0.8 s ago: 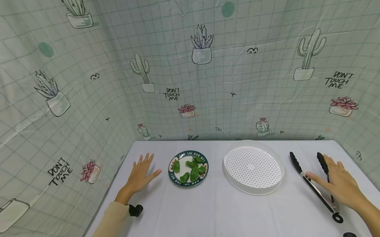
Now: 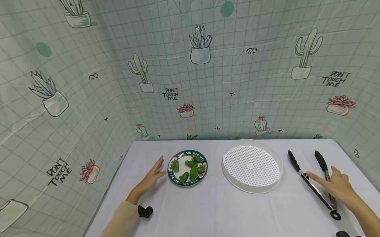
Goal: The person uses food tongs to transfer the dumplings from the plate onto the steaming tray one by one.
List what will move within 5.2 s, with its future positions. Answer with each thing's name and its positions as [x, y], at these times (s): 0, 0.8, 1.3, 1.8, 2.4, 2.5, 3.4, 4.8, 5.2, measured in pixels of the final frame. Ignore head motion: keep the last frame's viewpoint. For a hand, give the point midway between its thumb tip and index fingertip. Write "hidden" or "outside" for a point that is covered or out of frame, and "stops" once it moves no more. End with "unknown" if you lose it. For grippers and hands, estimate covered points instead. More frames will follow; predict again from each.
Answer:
black and steel food tongs: [319, 183] [319, 183] [318, 182] [319, 181] [318, 177] [317, 176] [280, 177] [223, 187] [220, 184]
right hand: [322, 169] [315, 174] [315, 178] [316, 175] [314, 166] [313, 166] [272, 166] [215, 183] [213, 184]

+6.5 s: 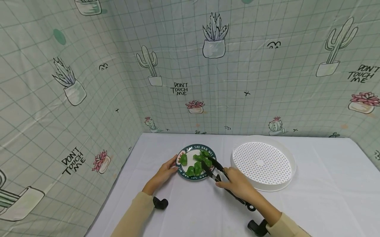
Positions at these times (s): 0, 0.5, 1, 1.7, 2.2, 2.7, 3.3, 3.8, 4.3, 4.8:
black and steel food tongs: [227, 182] [230, 182] [228, 184] [231, 180] [249, 172] [269, 168] [273, 168] [274, 166] [254, 169] [231, 168]
green dumpling: [208, 163] [207, 161] [206, 164] [207, 156] [223, 147] [243, 144] [250, 147] stops
right hand: [220, 177] [223, 174] [221, 177] [224, 172] [242, 163] [261, 161] [266, 161] [266, 159] [247, 161] [223, 163]

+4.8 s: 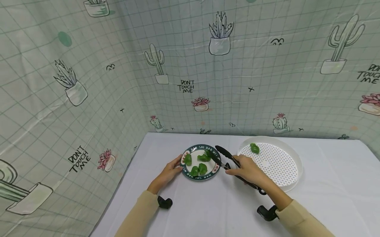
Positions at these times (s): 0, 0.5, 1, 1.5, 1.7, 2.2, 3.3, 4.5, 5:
black and steel food tongs: [236, 169] [231, 169] [231, 169] [233, 169] [234, 170] [246, 173] [278, 175] [276, 172] [261, 173]
green dumpling: [208, 153] [209, 155] [209, 155] [212, 153] [212, 153] [219, 152] [248, 153] [249, 155] [249, 156]
right hand: [228, 164] [223, 166] [223, 164] [224, 165] [226, 166] [237, 164] [269, 167] [267, 164] [252, 165]

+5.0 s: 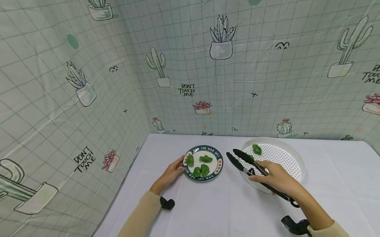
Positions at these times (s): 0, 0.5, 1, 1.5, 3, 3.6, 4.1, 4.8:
black and steel food tongs: [261, 176] [238, 178] [230, 175] [229, 174] [236, 176] [238, 175] [252, 178] [285, 180]
green dumpling: [205, 159] [205, 159] [205, 159] [205, 158] [210, 156] [212, 154] [221, 153] [249, 149]
right hand: [252, 168] [230, 170] [223, 169] [223, 168] [229, 169] [230, 168] [243, 168] [274, 169]

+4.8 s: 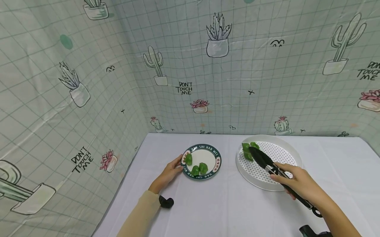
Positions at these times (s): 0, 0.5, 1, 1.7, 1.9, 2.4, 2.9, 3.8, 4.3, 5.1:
black and steel food tongs: [282, 179] [287, 185] [289, 186] [293, 186] [295, 185] [277, 178] [244, 180] [226, 184] [226, 183] [229, 179]
green dumpling: [246, 147] [249, 157] [249, 163] [251, 167] stops
right hand: [270, 168] [276, 175] [277, 178] [281, 177] [282, 175] [266, 168] [236, 170] [219, 180] [221, 176] [222, 174]

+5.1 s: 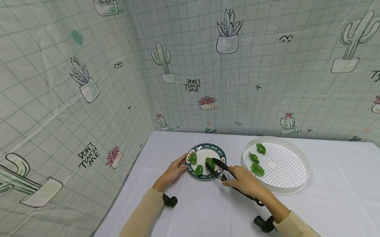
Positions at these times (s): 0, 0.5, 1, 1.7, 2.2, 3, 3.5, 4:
black and steel food tongs: [234, 180] [243, 181] [265, 183] [292, 185] [299, 185] [299, 183] [287, 178] [259, 175]
green dumpling: [210, 163] [216, 160] [236, 157] [264, 155] [270, 157] [271, 160] [273, 155] [273, 155]
right hand: [227, 174] [235, 173] [256, 174] [284, 173] [290, 173] [290, 172] [279, 168] [250, 165]

